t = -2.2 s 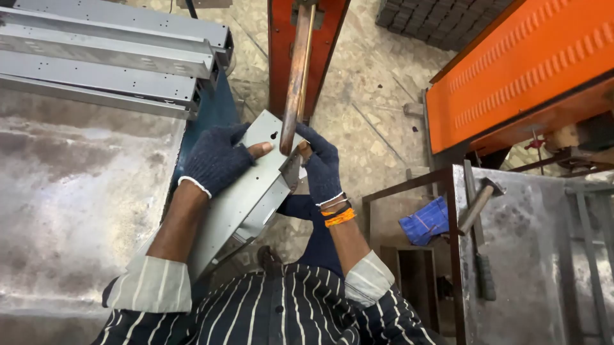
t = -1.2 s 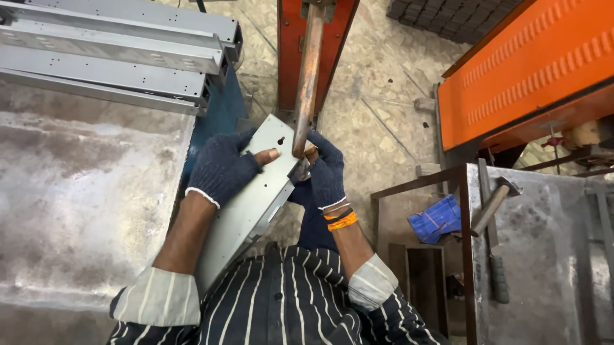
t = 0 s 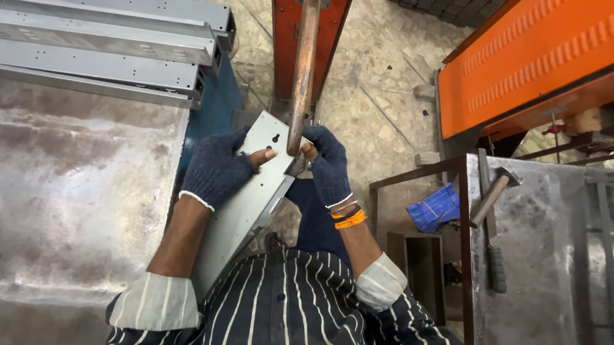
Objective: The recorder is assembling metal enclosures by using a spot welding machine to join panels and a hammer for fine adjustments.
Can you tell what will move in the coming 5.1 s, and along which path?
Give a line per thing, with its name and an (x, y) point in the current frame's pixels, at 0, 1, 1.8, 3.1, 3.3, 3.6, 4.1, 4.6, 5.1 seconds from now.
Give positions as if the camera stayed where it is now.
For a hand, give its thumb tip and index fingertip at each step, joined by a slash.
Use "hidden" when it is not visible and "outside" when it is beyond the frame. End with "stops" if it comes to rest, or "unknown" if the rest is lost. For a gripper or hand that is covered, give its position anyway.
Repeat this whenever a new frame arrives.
grey sheet-metal enclosure frame: (242, 206) (239, 202) (242, 198) (204, 184) (213, 183) (219, 197) (272, 242) (356, 272) (407, 287)
small flat metal strip: hidden hidden hidden hidden hidden hidden (351, 192) (462, 230) (473, 265)
left hand: (276, 155)/(251, 149) (271, 151)/(251, 141) (269, 139)/(258, 125) (272, 132)/(244, 130) (270, 130)/(245, 129) (246, 111)/(234, 134) (304, 164)/(287, 187) (398, 231)/(401, 186) (469, 279)/(462, 274)
right hand: (303, 142)/(302, 135) (275, 167)/(295, 126) (283, 159)/(300, 122) (277, 187)/(300, 139) (289, 186)/(306, 141) (299, 175)/(311, 140) (358, 214)/(361, 203) (476, 240)/(479, 236) (435, 343)/(434, 310)

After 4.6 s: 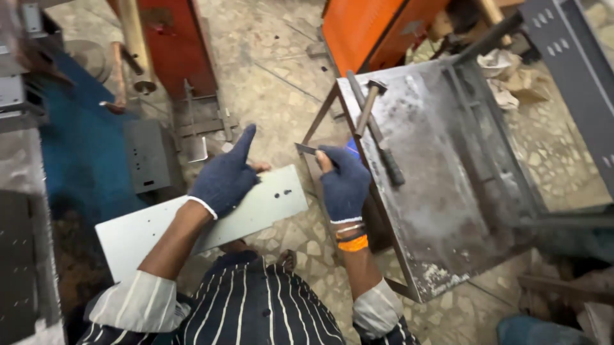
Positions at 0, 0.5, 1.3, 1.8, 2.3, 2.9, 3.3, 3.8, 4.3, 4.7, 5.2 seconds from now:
grey sheet-metal enclosure frame: (206, 222) (249, 215) (385, 209) (471, 167) (507, 154) (521, 146) (541, 132) (403, 86) stops
grey sheet-metal enclosure frame: (17, 259) (17, 259) (17, 259) (17, 259) (17, 259) (17, 259) (17, 259) (17, 259) (17, 259) (17, 259) outside
small flat metal strip: (307, 149) (328, 179) (324, 53) (384, 108) (398, 147) (407, 151) (383, 139) (350, 124) (270, 147) (141, 197) (1, 252)
left hand: (257, 173)/(249, 129) (325, 192)/(325, 191) (332, 55)/(334, 65) (379, 114)/(377, 129) (410, 153)/(395, 162) (419, 152)/(408, 161) (421, 146)/(410, 155) (362, 128)/(357, 136) (280, 155)/(280, 165) (100, 191)/(100, 193) (16, 241)/outside
right hand: (321, 153)/(324, 150) (344, 268)/(336, 239) (373, 194)/(398, 197) (462, 126)/(479, 134) (498, 105)/(515, 111) (509, 105)/(525, 111) (534, 90)/(553, 81) (353, 99)/(351, 103) (255, 125)/(260, 142) (198, 167)/(196, 165) (146, 184)/(147, 184)

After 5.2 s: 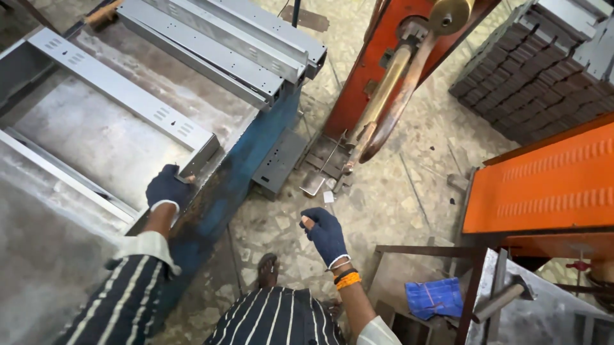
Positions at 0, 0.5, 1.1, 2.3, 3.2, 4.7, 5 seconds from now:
grey sheet-metal enclosure frame: (101, 129) (118, 134) (277, 229) outside (387, 281) (359, 233) (356, 229)
small flat metal strip: (184, 178) hidden hidden (350, 272) (330, 250) (325, 159) (329, 160)
left hand: (196, 179)/(178, 170) (200, 180)/(195, 176) (369, 254)/(356, 240) (376, 274)/(369, 261) (350, 255)/(354, 256) (331, 161)/(332, 152) (337, 161)/(347, 150)
right hand: (306, 219)/(303, 217) (305, 222)/(302, 220) (371, 227)/(358, 222) (396, 266)/(386, 228) (334, 220)/(384, 176) (341, 230)/(379, 174) (342, 231)/(378, 174)

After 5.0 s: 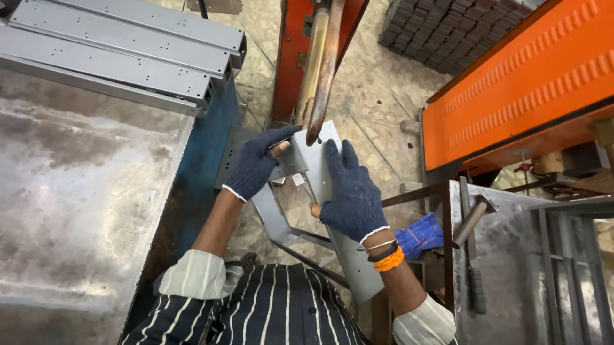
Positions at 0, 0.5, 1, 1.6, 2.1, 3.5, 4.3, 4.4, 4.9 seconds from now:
grey sheet-metal enclosure frame: (326, 211) (327, 211) (328, 215) (321, 214) (321, 212) (336, 216) stops
small flat metal strip: (279, 144) (283, 143) (291, 140) (296, 138) (291, 139) (288, 143) (294, 149) (296, 149) (295, 143)
left hand: (287, 143)/(294, 128) (292, 142)/(299, 129) (308, 145)/(305, 129) (307, 143)/(310, 129) (299, 140)/(306, 126) (299, 142)/(309, 131) (324, 189)/(302, 137) (329, 180)/(303, 139) (311, 158)/(301, 133)
right hand: (314, 209)/(331, 143) (315, 210)/(333, 142) (318, 212)/(335, 143) (315, 207)/(332, 138) (314, 204)/(331, 137) (318, 208)/(321, 151) (325, 213)/(323, 152) (324, 213)/(322, 151) (317, 203)/(323, 142)

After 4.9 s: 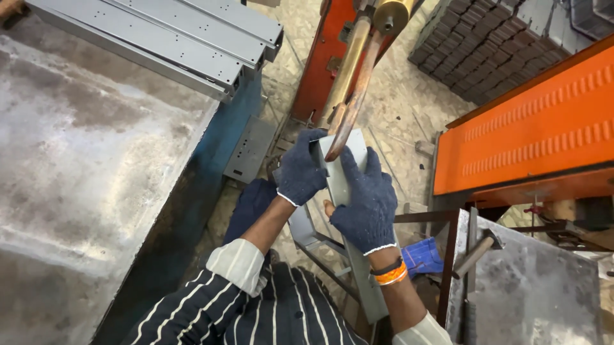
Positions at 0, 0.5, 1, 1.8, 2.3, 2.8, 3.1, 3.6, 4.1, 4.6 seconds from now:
grey sheet-metal enclosure frame: (345, 222) (344, 222) (347, 226) (347, 230) (349, 227) (348, 212) (358, 214) (373, 212) (375, 215) (370, 221)
left hand: (328, 160)/(322, 133) (334, 161)/(319, 133) (336, 165)/(319, 137) (329, 165)/(316, 141) (326, 162)/(317, 138) (327, 147)/(312, 122) (337, 170)/(318, 128) (346, 183)/(316, 145) (346, 188)/(315, 149) (342, 182)/(320, 141)
right hand: (327, 205)/(345, 145) (328, 204)/(341, 150) (328, 207)/(339, 153) (328, 210)/(338, 157) (328, 207)/(340, 154) (322, 191)/(337, 142) (334, 197)/(340, 145) (348, 209)/(341, 157) (347, 217)/(339, 162) (343, 209)/(343, 157)

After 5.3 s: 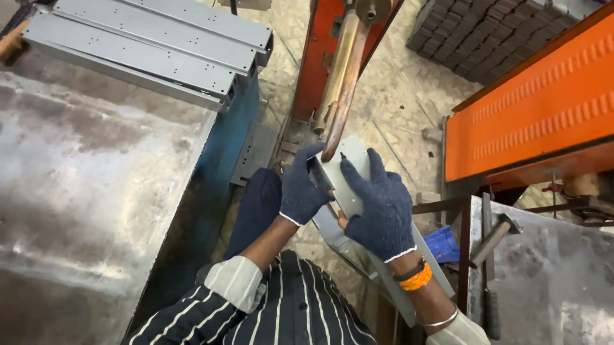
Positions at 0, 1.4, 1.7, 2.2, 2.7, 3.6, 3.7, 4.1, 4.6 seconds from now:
grey sheet-metal enclosure frame: (374, 225) (337, 235) (350, 257) (370, 298) (370, 274) (364, 245) (340, 235) (303, 220) (331, 235)
small flat metal strip: hidden hidden hidden hidden hidden (314, 174) (319, 174) (385, 202) hidden
left hand: (346, 189)/(321, 148) (328, 181)/(328, 152) (329, 210)/(325, 171) (312, 234)/(321, 216) (292, 199)/(292, 202) (311, 188)/(310, 191) (314, 191)/(314, 194) (361, 220)/(367, 208) (312, 195)/(313, 184)
right hand: (343, 215)/(343, 162) (323, 213)/(367, 168) (325, 235)/(369, 190) (338, 274)/(368, 227) (377, 298)/(429, 245) (469, 281)/(507, 220) (469, 265)/(509, 218) (347, 252)/(355, 228) (351, 256)/(369, 251)

